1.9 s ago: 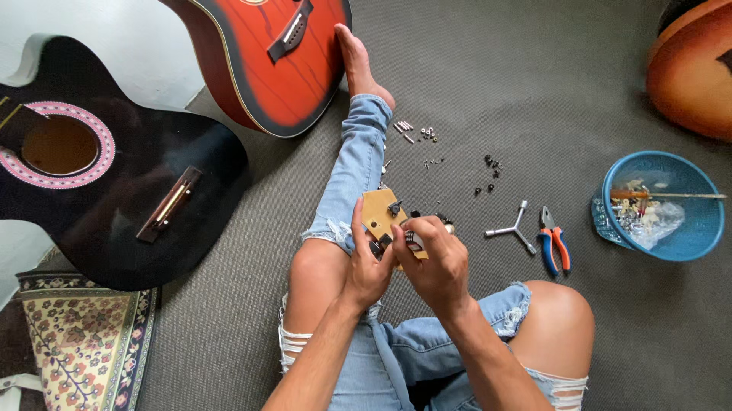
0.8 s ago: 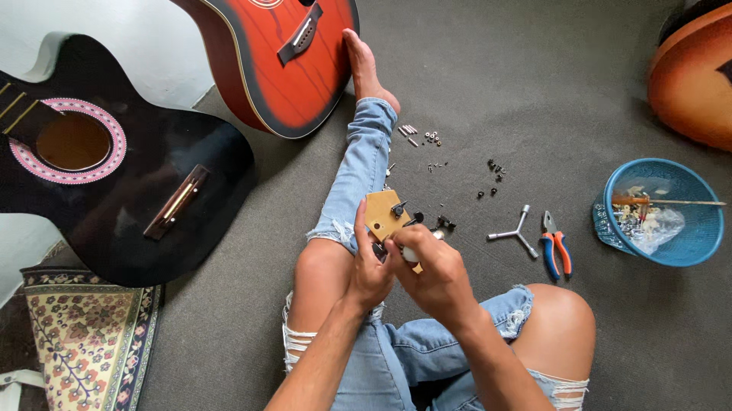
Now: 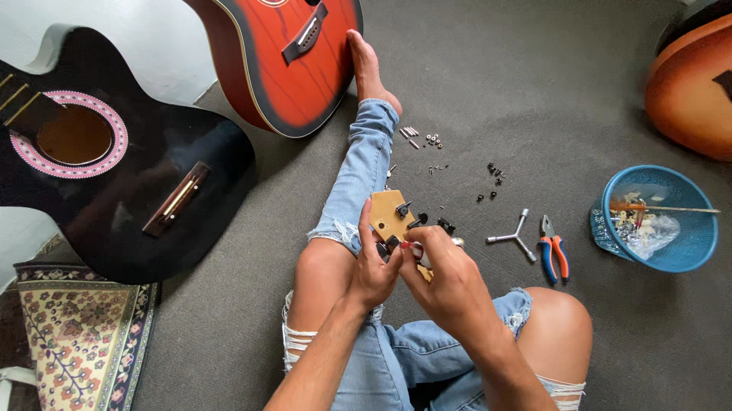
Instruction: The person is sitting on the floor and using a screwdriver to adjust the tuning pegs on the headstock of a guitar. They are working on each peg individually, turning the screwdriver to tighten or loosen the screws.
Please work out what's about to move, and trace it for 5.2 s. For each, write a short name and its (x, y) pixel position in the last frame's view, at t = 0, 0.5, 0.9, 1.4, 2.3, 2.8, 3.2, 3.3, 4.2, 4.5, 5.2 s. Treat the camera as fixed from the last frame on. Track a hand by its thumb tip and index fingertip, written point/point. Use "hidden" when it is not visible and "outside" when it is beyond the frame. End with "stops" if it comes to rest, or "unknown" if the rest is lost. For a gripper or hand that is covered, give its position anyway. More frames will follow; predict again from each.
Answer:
red screwdriver with white cap: (417, 252) (418, 249) (422, 241) (422, 237) (416, 240) (415, 241) (419, 242) (418, 242) (418, 245) (415, 247) (418, 241)
left hand: (402, 246)/(367, 202) (406, 244)/(369, 202) (403, 249)/(386, 205) (405, 243)/(406, 238) stops
right hand: (403, 256)/(409, 244) (405, 252)/(413, 236) (406, 240)/(419, 224) (405, 235)/(424, 227) (400, 239)/(419, 231) (397, 242)/(416, 230) (399, 239)/(422, 229) (398, 244)/(416, 231) (398, 241)/(420, 227) (398, 251)/(415, 233) (396, 244)/(423, 230)

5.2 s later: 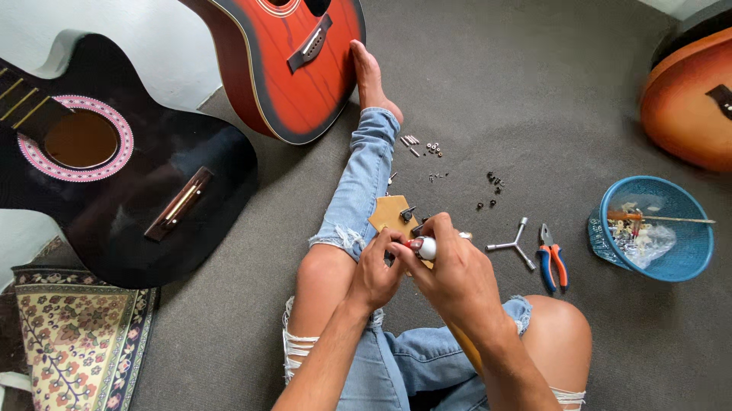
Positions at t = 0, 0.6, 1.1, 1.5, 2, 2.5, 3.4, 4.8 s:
wooden guitar neck with headstock and black tuners: (397, 225) (412, 243) (416, 246) (418, 246) (417, 244) (417, 245) (420, 245) (406, 229)
red screwdriver with white cap: (421, 247) (465, 239) (444, 258) (445, 258) (443, 254) (445, 256) (492, 243) (427, 258)
left hand: (407, 246)/(407, 243) (407, 251)/(406, 243) (408, 252)/(407, 242) (404, 256)/(403, 245) (407, 251)/(405, 243) (409, 251)/(406, 241) (416, 247)/(411, 239) (402, 232)/(406, 214)
right hand: (399, 249)/(426, 236) (471, 211)/(458, 221) (438, 232)/(432, 246) (436, 238)/(436, 249) (435, 235)/(433, 246) (436, 236)/(435, 247) (503, 220)/(493, 230) (414, 249)/(417, 248)

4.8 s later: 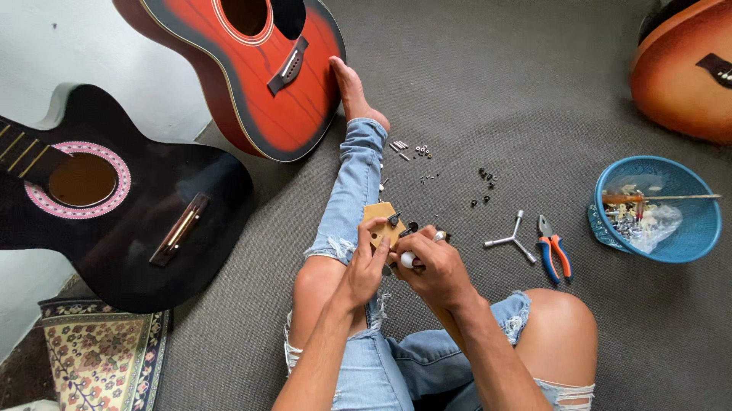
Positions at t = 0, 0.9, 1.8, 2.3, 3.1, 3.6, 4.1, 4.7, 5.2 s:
wooden guitar neck with headstock and black tuners: (388, 235) (386, 235) (387, 233) (387, 233) (388, 233) (388, 233) (388, 233) (397, 246) (396, 248)
red screwdriver with white cap: (408, 261) (407, 259) (407, 255) (407, 255) (406, 253) (406, 251) (408, 252) (428, 235) (427, 243)
right hand: (396, 254)/(397, 253) (396, 254)/(394, 253) (393, 261)/(395, 250) (397, 261)/(394, 253) (397, 253)/(395, 251) (394, 252)/(393, 249) (399, 252)/(398, 251) (408, 231)/(422, 226) (399, 241)/(414, 229)

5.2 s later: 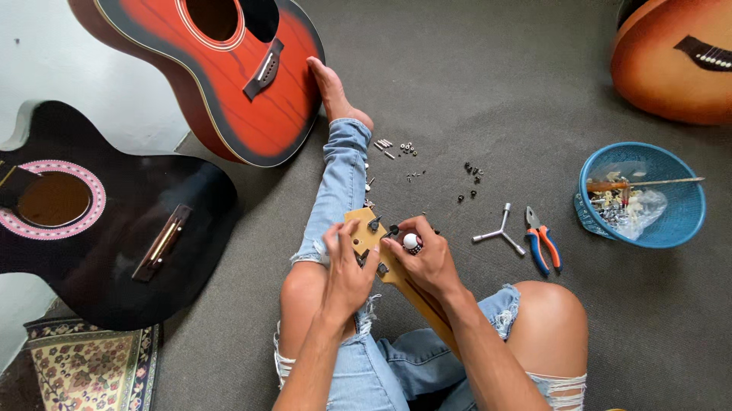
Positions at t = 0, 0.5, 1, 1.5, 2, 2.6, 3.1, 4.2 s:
red screwdriver with white cap: (412, 243) (409, 245) (407, 247) (411, 244) (410, 243) (409, 244) (406, 247) (393, 263)
left hand: (374, 248)/(358, 219) (375, 263)/(374, 257) (372, 264)/(372, 259) (375, 261)/(373, 257) (378, 259)/(373, 255) (376, 261)/(373, 256) (377, 256)/(374, 249) (369, 255)/(372, 244)
right hand: (384, 243)/(399, 230) (384, 246)/(398, 231) (384, 248)/(395, 233) (388, 245)/(399, 231) (386, 245)/(399, 233) (387, 243)/(399, 229) (383, 242)/(400, 227) (377, 259)/(377, 252)

